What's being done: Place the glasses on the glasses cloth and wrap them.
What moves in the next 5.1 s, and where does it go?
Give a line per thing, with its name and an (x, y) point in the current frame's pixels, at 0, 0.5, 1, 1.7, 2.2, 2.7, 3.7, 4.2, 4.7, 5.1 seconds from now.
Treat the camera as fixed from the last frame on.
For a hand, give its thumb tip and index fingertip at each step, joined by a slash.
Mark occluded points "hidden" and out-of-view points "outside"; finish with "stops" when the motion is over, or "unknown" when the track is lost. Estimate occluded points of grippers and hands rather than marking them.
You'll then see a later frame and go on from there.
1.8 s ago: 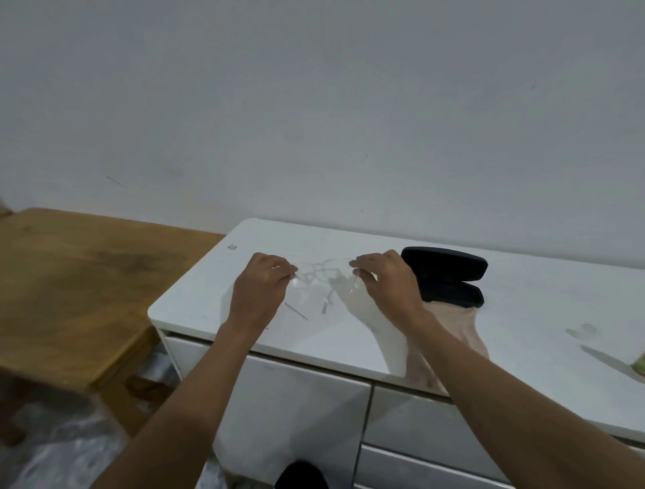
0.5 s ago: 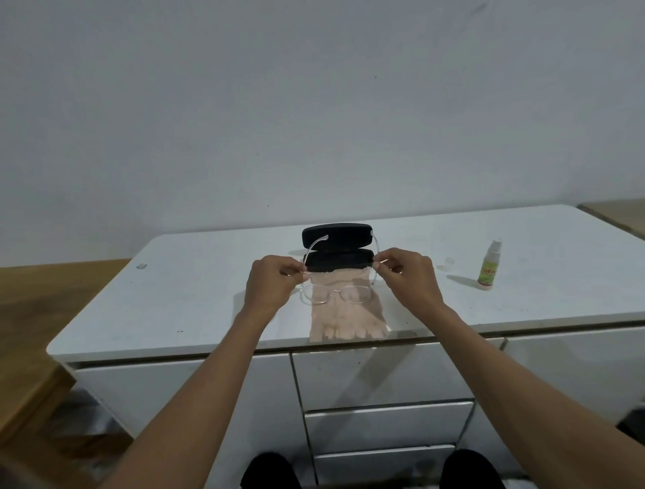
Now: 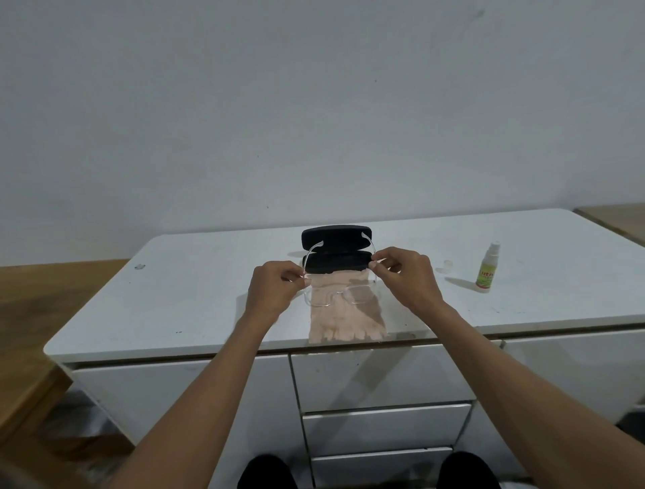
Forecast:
peach glasses cloth: (345, 308) (345, 308) (345, 308) (340, 290) stops
left hand: (309, 284)/(306, 277) (325, 315)/(315, 308) (329, 339)/(329, 332) (319, 280)/(323, 282) (320, 283)/(324, 276) (302, 277)/(306, 273) (316, 278)/(317, 275) (302, 277)/(312, 272) (314, 284)/(315, 280) (312, 273)/(315, 277)
right hand: (373, 263)/(373, 260) (378, 295)/(383, 290) (380, 332)/(372, 332) (368, 274)/(361, 270) (369, 280)/(363, 269) (379, 270)/(375, 268) (365, 274)/(365, 276) (362, 273)/(359, 275) (355, 284)/(357, 281) (357, 281)/(360, 280)

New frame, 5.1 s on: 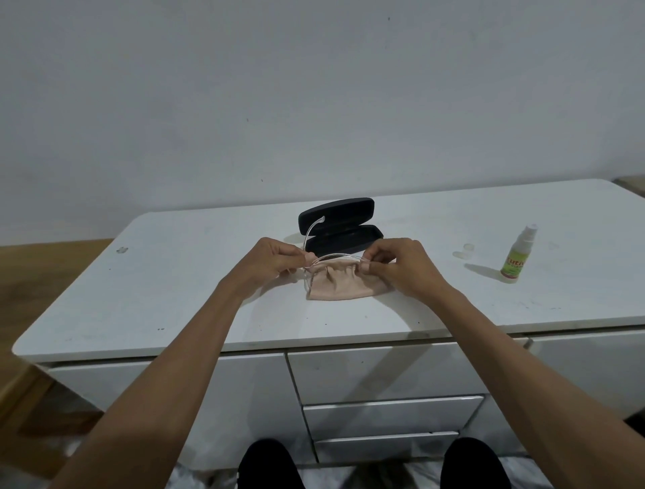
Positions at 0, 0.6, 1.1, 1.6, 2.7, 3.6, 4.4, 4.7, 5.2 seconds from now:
clear-framed glasses: (344, 272) (345, 275) (346, 276) (347, 279) (347, 277) (345, 279) (346, 276) (344, 261) (343, 223)
peach glasses cloth: (345, 280) (344, 282) (346, 282) (347, 285) (346, 287) (346, 287) (346, 283) (344, 269) (342, 229)
left hand: (310, 260)/(314, 265) (310, 274)/(314, 261) (319, 271)/(321, 271) (314, 276)/(318, 262) (323, 268)/(329, 257) (332, 293)/(332, 265) (323, 295)/(332, 264) (326, 281)/(331, 250) (325, 242)/(332, 217)
right hand: (363, 269)/(365, 268) (380, 266)/(371, 260) (369, 268)/(371, 271) (380, 271)/(368, 271) (386, 255)/(383, 248) (358, 292)/(356, 265) (363, 295)/(357, 265) (364, 282)/(359, 253) (363, 237)/(354, 214)

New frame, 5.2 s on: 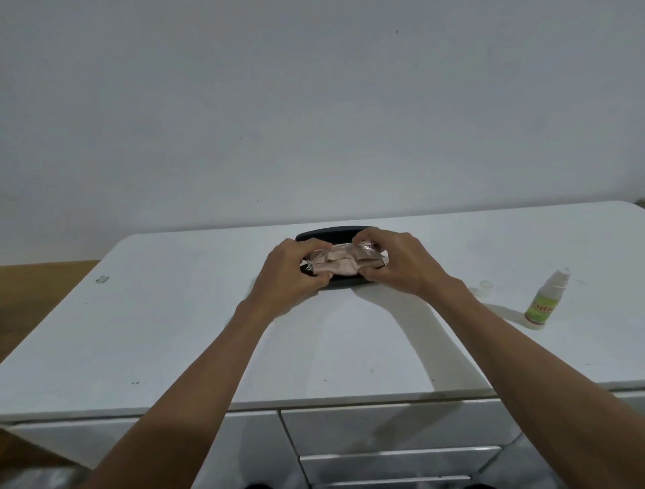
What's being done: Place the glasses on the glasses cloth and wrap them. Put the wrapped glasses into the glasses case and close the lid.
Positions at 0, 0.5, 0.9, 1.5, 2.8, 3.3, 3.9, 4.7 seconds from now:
black glasses case: (338, 252) (338, 252) (338, 252) (339, 254) (339, 255) (340, 256) (340, 261) (340, 271)
left hand: (325, 277)/(333, 249) (329, 278)/(331, 257) (325, 285)/(330, 259) (326, 287)/(328, 261) (315, 279)/(318, 279) (309, 252)/(307, 250) (309, 247)/(309, 245) (314, 288)/(309, 267)
right hand: (367, 271)/(357, 245) (359, 267)/(354, 256) (352, 283)/(353, 254) (366, 286)/(364, 263) (376, 277)/(368, 270) (377, 243)/(375, 243) (367, 239)/(367, 240) (367, 287)/(371, 269)

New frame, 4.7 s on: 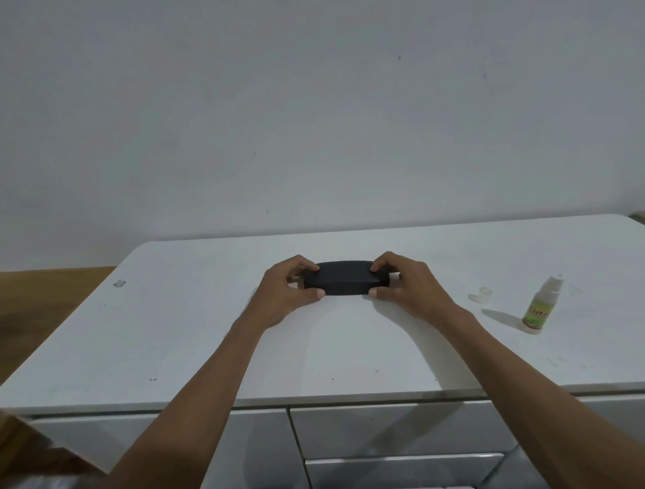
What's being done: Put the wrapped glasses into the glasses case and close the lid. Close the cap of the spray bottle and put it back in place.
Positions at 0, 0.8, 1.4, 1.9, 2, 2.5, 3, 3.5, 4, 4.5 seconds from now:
black glasses case: (346, 277) (342, 231) stops
small spray bottle with green label: (542, 305) (542, 305) (542, 305) (542, 305) (542, 304) (543, 300) (542, 297) (543, 294) (536, 290) (443, 236)
clear spray bottle cap: (486, 293) (486, 293) (486, 293) hidden hidden hidden (538, 251) (551, 272) (541, 271) (447, 214)
left hand: (321, 293)/(317, 273) (319, 242)/(315, 224) (314, 247)/(313, 226) (418, 265)/(419, 252) (451, 277)/(451, 259) (494, 302)/(495, 280) (551, 263)/(543, 243) (554, 287)/(557, 268) (551, 287)/(534, 254) (389, 272)/(356, 253)
right hand: (372, 293)/(376, 276) (364, 239)/(364, 225) (371, 240)/(367, 223) (453, 236)/(447, 220) (500, 241)/(498, 224) (533, 305)/(549, 295) (533, 304)/(542, 299) (536, 300)/(540, 294) (538, 284)/(533, 290) (439, 236)/(443, 235)

